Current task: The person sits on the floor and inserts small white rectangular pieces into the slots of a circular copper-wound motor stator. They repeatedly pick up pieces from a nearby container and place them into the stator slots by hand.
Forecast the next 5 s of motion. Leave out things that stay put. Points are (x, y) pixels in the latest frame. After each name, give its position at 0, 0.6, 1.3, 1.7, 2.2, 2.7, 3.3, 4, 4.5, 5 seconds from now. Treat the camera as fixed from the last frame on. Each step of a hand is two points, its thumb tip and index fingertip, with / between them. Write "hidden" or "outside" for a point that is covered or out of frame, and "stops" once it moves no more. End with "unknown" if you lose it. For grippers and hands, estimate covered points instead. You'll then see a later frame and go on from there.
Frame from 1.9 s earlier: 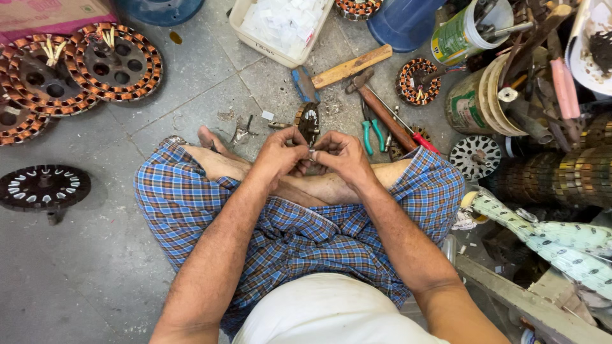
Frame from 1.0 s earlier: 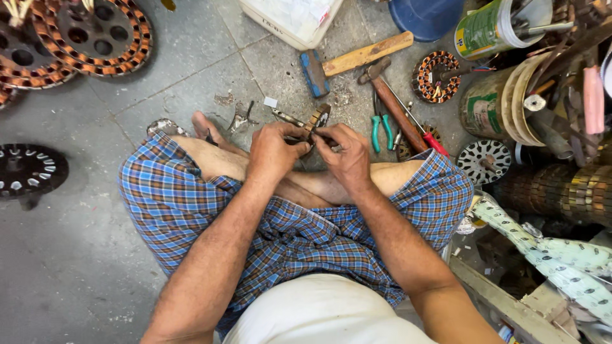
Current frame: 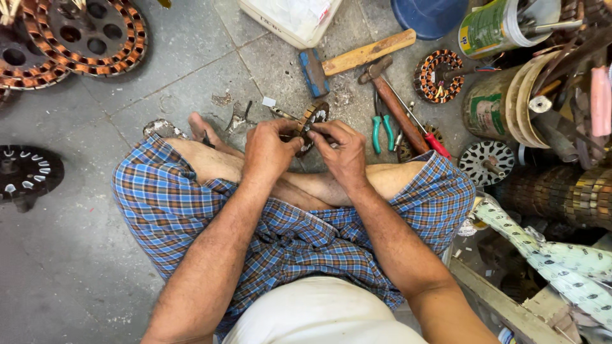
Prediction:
brown slotted stator with shaft: (312, 128) (306, 129) (304, 123) (305, 124) (311, 118) (311, 118) (306, 128) (307, 130) (304, 122) (294, 127)
small white insulation piece: hidden hidden hidden outside (316, 143) (312, 148) (307, 121) (305, 125) hidden hidden
left hand: (301, 140)/(297, 124) (301, 131)/(296, 121) (299, 118)/(291, 105) (301, 119)/(290, 105) (309, 136)/(312, 134) (311, 148)/(309, 144) (300, 132)/(291, 112) (299, 137)/(294, 120) (298, 135)/(289, 109) (296, 120)/(287, 95)
right hand: (310, 132)/(313, 124) (312, 134)/(312, 121) (275, 28)/(272, 17) (281, 4)/outside (320, 143)/(316, 133) (314, 148)/(318, 144) (311, 123)/(313, 112) (308, 126)/(312, 118) (318, 79)/(321, 67) (281, 28)/(274, 19)

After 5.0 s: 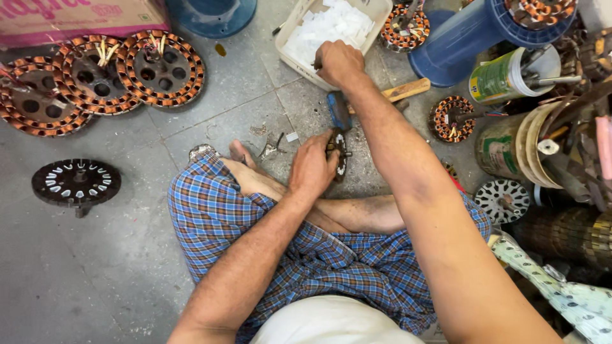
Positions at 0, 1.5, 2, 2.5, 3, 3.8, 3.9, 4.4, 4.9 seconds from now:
brown slotted stator with shaft: (338, 155) (353, 170) (353, 170) (353, 170) (353, 170) (350, 165) stops
small white insulation piece: hidden (340, 141) (348, 148) (348, 170) (341, 163) (341, 158) (342, 156) hidden hidden
left hand: (336, 150)/(329, 128) (331, 144)/(331, 141) (337, 145)/(339, 145) (346, 166)/(344, 164) (334, 160)/(330, 155) (331, 167)/(329, 152) (331, 166)/(329, 151) (334, 166)/(329, 153) (331, 167)/(324, 153)
right hand: (323, 73)/(318, 66) (371, 119)/(378, 106) (354, 155)/(356, 148) (353, 170)/(354, 164) (345, 171)/(349, 158) (344, 164)/(350, 145) (345, 162)/(351, 148) (345, 162)/(348, 154) (345, 171)/(345, 159)

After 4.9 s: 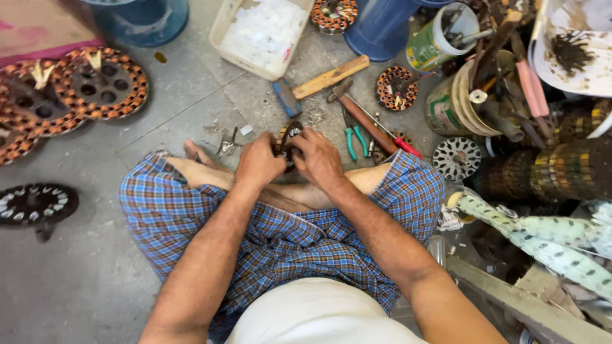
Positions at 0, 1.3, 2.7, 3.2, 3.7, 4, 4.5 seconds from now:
brown slotted stator with shaft: (290, 144) (255, 125) (238, 141) (238, 141) (238, 141) (248, 135) (274, 151)
black stator with white slot liners: (32, 204) (32, 204) (83, 198) (143, 149) (181, 138) (194, 125) (214, 140)
left hand: (281, 155)/(273, 143) (276, 138)/(265, 128) (80, 214)/(60, 215) (136, 164)/(122, 151) (174, 145)/(171, 130) (187, 136)/(189, 129) (205, 169)/(211, 148)
right hand: (294, 156)/(291, 144) (319, 155)/(328, 134) unknown

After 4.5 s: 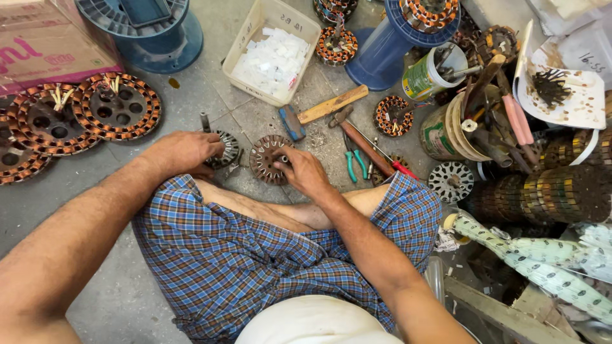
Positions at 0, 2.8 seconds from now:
brown slotted stator with shaft: (273, 160) (258, 126)
black stator with white slot liners: (218, 149) (198, 121)
left hand: (208, 175)/(216, 156) (262, 144)/(259, 140)
right hand: (274, 165)/(275, 154) outside

